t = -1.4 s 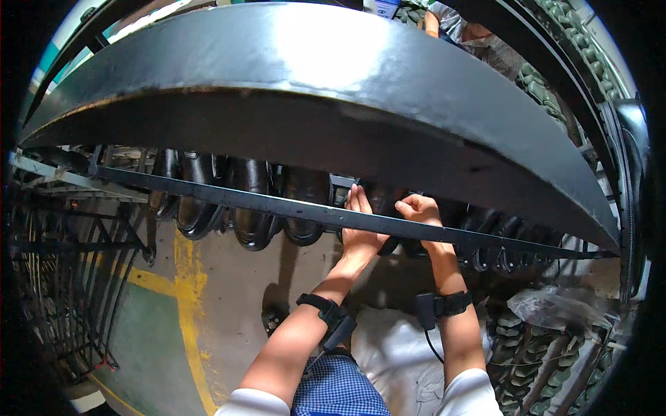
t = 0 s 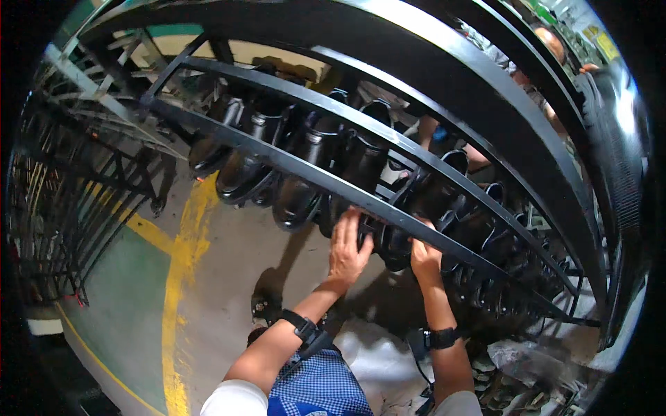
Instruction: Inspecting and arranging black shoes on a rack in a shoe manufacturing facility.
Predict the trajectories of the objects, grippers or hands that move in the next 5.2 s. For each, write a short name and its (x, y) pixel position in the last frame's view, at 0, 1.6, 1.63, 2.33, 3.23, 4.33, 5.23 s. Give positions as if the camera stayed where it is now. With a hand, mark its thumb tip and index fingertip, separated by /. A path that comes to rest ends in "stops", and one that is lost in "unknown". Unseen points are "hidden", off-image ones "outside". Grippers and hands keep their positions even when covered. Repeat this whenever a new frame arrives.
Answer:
black leather shoe: (360, 175) (360, 175) (360, 175) (343, 175) (329, 171) (326, 168) (293, 192)
black leather shoe: (310, 166) (310, 166) (310, 166) (310, 166) (310, 166) (310, 166) (233, 159)
left hand: (371, 236)/(356, 209) (377, 231)/(351, 194) (378, 230)/(351, 194) (376, 230)/(348, 194) (319, 204)/(289, 176) unknown
right hand: (415, 228)/(410, 221) (374, 176)/(383, 180) (374, 179)/(383, 182) (368, 170)/(366, 150) (348, 173)/(361, 173) (329, 170)/(338, 177) (270, 145)/(271, 144)

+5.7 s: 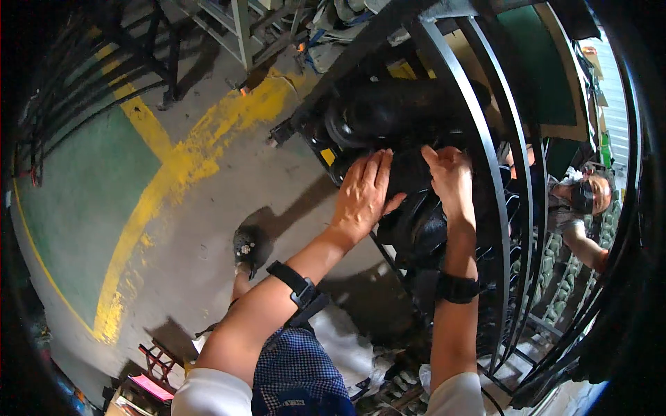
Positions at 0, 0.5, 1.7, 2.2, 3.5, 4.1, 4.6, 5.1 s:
black leather shoe: (411, 172) (411, 176) (423, 170) (422, 166) (390, 142) stops
left hand: (401, 192)/(390, 148) (399, 198)/(388, 153) (407, 197)/(411, 158) (411, 200)/(414, 162) (386, 145)/(382, 89) stops
right hand: (430, 150)/(433, 162) (432, 162)/(432, 170) (440, 151)/(457, 133) (445, 154)/(457, 143) (439, 137)/(448, 133) (443, 120)/(442, 117) (417, 114)/(419, 121) (418, 116)/(420, 130)

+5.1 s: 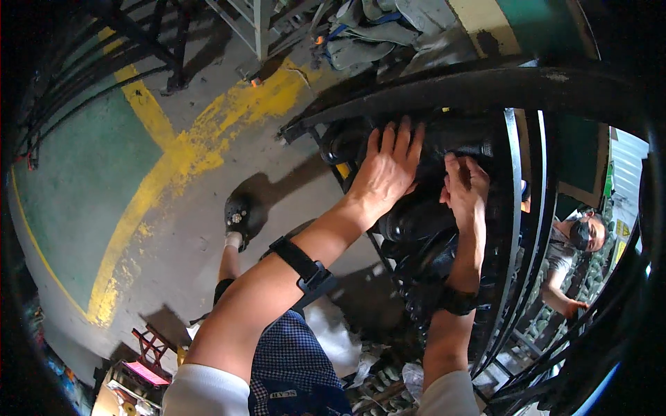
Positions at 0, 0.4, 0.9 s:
left hand: (412, 181)/(420, 124) (409, 179)/(416, 124) (203, 246)/(204, 247)
right hand: (448, 155)/(445, 165) (394, 242)/(399, 257) (371, 329)/(365, 324)

